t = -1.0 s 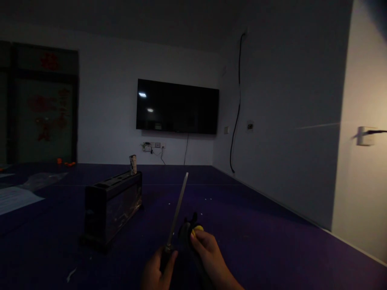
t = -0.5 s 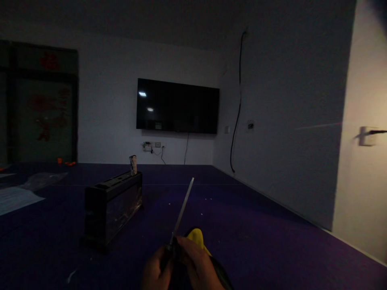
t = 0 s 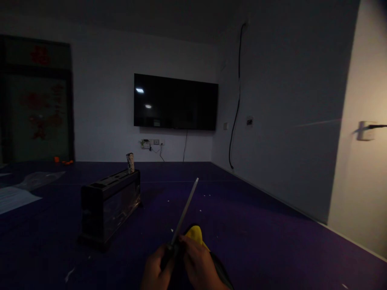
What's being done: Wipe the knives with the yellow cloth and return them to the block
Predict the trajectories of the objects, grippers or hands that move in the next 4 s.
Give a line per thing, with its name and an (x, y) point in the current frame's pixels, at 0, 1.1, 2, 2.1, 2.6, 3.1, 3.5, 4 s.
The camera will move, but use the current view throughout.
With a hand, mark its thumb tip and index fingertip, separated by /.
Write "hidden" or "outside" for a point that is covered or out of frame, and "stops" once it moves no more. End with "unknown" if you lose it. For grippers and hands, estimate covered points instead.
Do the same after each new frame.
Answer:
left hand: (176, 252)/(178, 250) (169, 249)/(172, 249) (170, 247)/(174, 251) (169, 246)/(172, 250) (171, 253)/(173, 254) (171, 251)/(171, 255) (178, 252)/(179, 248) (175, 256)/(174, 250)
right hand: (184, 253)/(171, 246) (183, 250)/(170, 248) (183, 254)/(172, 256) (183, 253)/(173, 256) (183, 254)/(178, 263) (181, 254)/(178, 262) (180, 256)/(174, 254) (182, 255)/(173, 250)

